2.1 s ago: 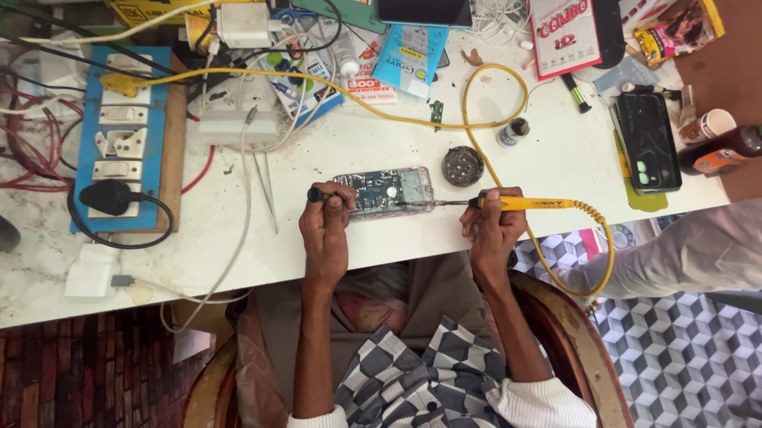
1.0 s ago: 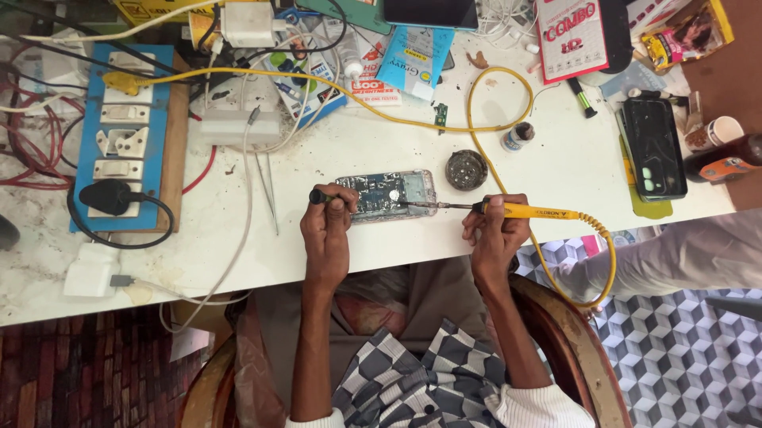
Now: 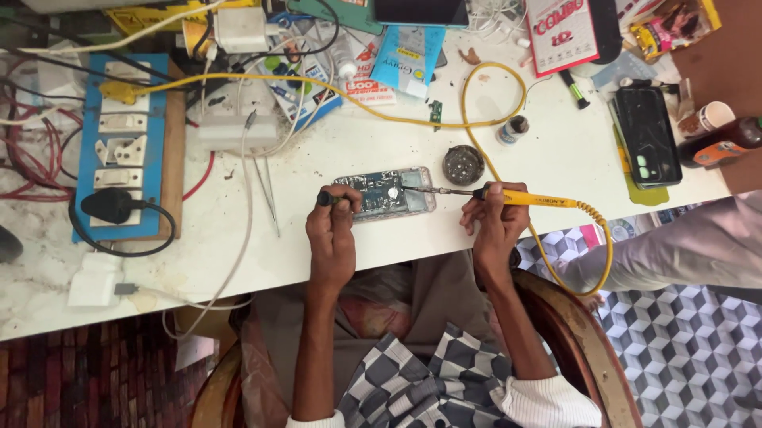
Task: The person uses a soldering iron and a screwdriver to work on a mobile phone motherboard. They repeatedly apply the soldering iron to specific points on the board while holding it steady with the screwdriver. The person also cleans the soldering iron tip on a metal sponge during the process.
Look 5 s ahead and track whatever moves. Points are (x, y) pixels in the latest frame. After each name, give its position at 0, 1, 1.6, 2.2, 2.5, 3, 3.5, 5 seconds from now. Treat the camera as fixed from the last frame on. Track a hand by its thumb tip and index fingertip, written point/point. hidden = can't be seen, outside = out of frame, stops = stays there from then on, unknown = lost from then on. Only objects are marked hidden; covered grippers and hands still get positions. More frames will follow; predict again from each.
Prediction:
black and green screwdriver: (331, 201) (329, 203) (324, 205) (285, 203) (292, 219) (293, 206) (312, 193) (343, 187)
left hand: (343, 195)/(358, 199) (340, 198)/(357, 203) (335, 201)/(350, 206) (293, 201)/(308, 204) (301, 217)/(317, 219) (302, 198)/(318, 199) (323, 193)/(338, 195) (355, 186)/(367, 193)
right hand: (498, 187)/(489, 190) (516, 178)/(501, 189) (510, 187)/(501, 191) (507, 197)/(503, 194) (504, 198)/(501, 194) (508, 193)/(496, 195) (508, 183)/(498, 186) (499, 188)/(489, 193)

